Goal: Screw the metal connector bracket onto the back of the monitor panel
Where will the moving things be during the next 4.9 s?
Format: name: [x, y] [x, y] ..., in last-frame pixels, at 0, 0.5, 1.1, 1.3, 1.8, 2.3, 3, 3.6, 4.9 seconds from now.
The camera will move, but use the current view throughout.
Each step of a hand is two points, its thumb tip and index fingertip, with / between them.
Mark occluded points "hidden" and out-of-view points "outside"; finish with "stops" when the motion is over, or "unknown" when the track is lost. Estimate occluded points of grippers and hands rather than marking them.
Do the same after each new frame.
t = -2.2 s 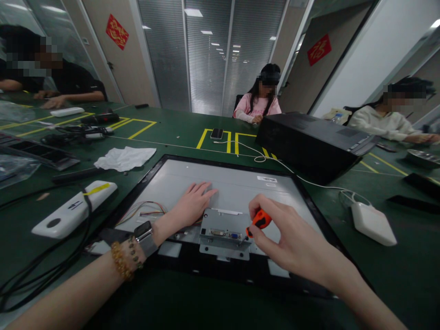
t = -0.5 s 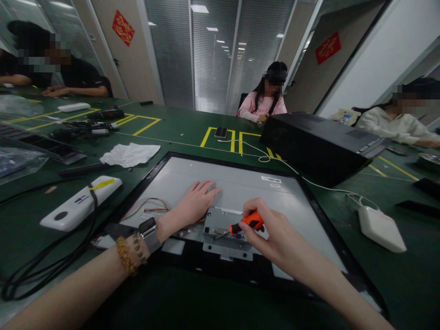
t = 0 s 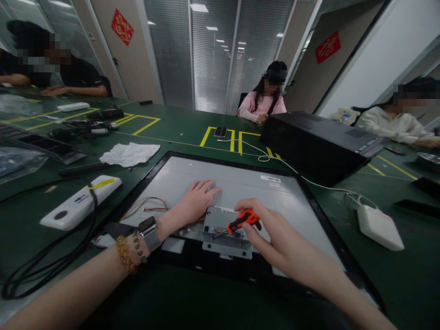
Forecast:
orange and black screwdriver: [236, 224] [240, 223] [239, 225] [238, 223] [239, 228] [239, 229] [239, 227] [239, 226] [262, 221]
right hand: [245, 226]/[234, 215] [253, 227]/[241, 221] [251, 227]/[240, 224] [246, 221]/[240, 218] [240, 219]/[241, 223] [236, 222]/[238, 224] [240, 226]/[237, 219] [241, 225]/[238, 219] [259, 205]/[262, 216]

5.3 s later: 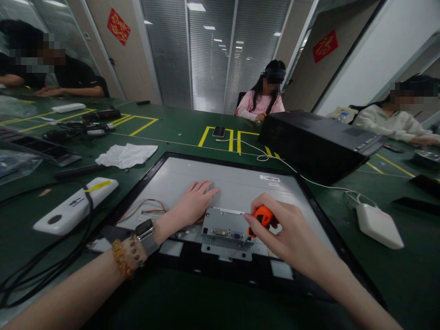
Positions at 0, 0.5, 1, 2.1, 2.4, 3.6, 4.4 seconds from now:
orange and black screwdriver: [256, 225] [259, 222] [264, 226] [265, 231] [263, 235] [263, 230] [264, 231]
right hand: [247, 216]/[252, 220] [252, 214]/[257, 216] [267, 229]/[264, 230] [252, 223]/[263, 235] [271, 245]/[264, 243] [253, 228]/[260, 228] [268, 230]/[266, 234]

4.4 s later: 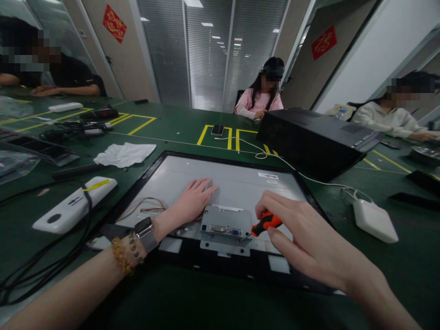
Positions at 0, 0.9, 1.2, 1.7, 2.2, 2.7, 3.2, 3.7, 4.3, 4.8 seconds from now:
right hand: [264, 225]/[262, 229] [256, 221]/[254, 223] [249, 222]/[262, 233] [256, 220]/[264, 224] [260, 224]/[263, 223] [267, 232]/[262, 231] [261, 230]/[260, 226] [258, 228]/[262, 227] [255, 220]/[260, 217] [262, 225]/[260, 223]

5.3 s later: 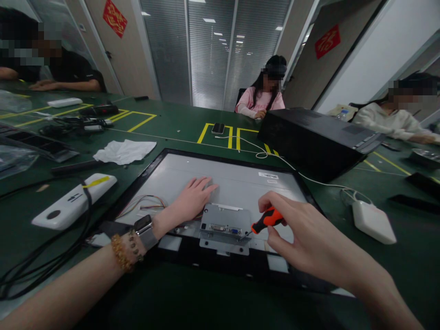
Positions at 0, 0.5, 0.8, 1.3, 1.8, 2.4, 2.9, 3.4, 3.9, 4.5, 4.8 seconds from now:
orange and black screwdriver: [262, 224] [262, 220] [256, 217] [236, 222] [236, 221] [234, 228] [236, 228] [235, 229] [234, 226] stops
right hand: [270, 228]/[262, 219] [250, 221]/[261, 217] [254, 207]/[257, 214] [234, 218]/[237, 218] [238, 219]/[236, 217] [238, 227]/[236, 228] [237, 224]/[238, 229] [251, 241]/[236, 234] [244, 235]/[235, 227] [256, 237]/[240, 226] [243, 228]/[234, 218]

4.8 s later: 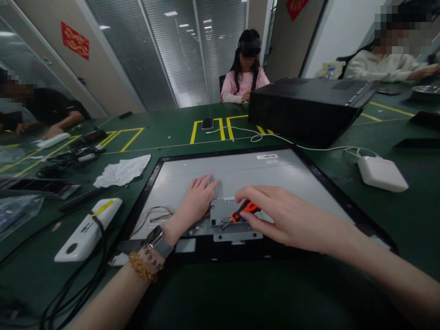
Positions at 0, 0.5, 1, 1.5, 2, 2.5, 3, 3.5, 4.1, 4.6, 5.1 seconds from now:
orange and black screwdriver: [239, 214] [240, 214] [241, 216] [242, 215] [241, 214] [260, 205] [261, 203] [261, 205] [261, 205] [264, 202] [264, 207]
right hand: [245, 216]/[235, 209] [252, 217]/[238, 210] [253, 223]/[240, 212] [241, 218]/[243, 213] [243, 216]/[240, 211] [248, 190]/[259, 199] [254, 186]/[259, 194] [242, 195]/[258, 202] [254, 199]/[258, 202] [259, 196]/[259, 197] [263, 208]/[255, 202]

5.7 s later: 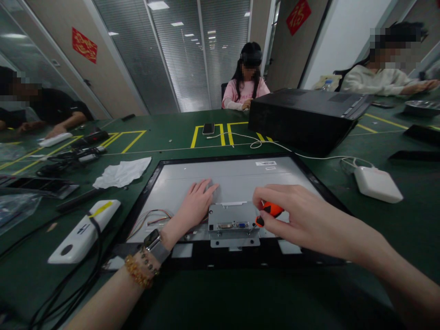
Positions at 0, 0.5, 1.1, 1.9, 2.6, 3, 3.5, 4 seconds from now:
right hand: [261, 215]/[263, 220] [261, 216]/[257, 213] [268, 219]/[256, 216] [268, 217]/[262, 216] [260, 215]/[267, 218] [261, 214]/[258, 211] [266, 218]/[259, 218] [248, 216]/[262, 213]

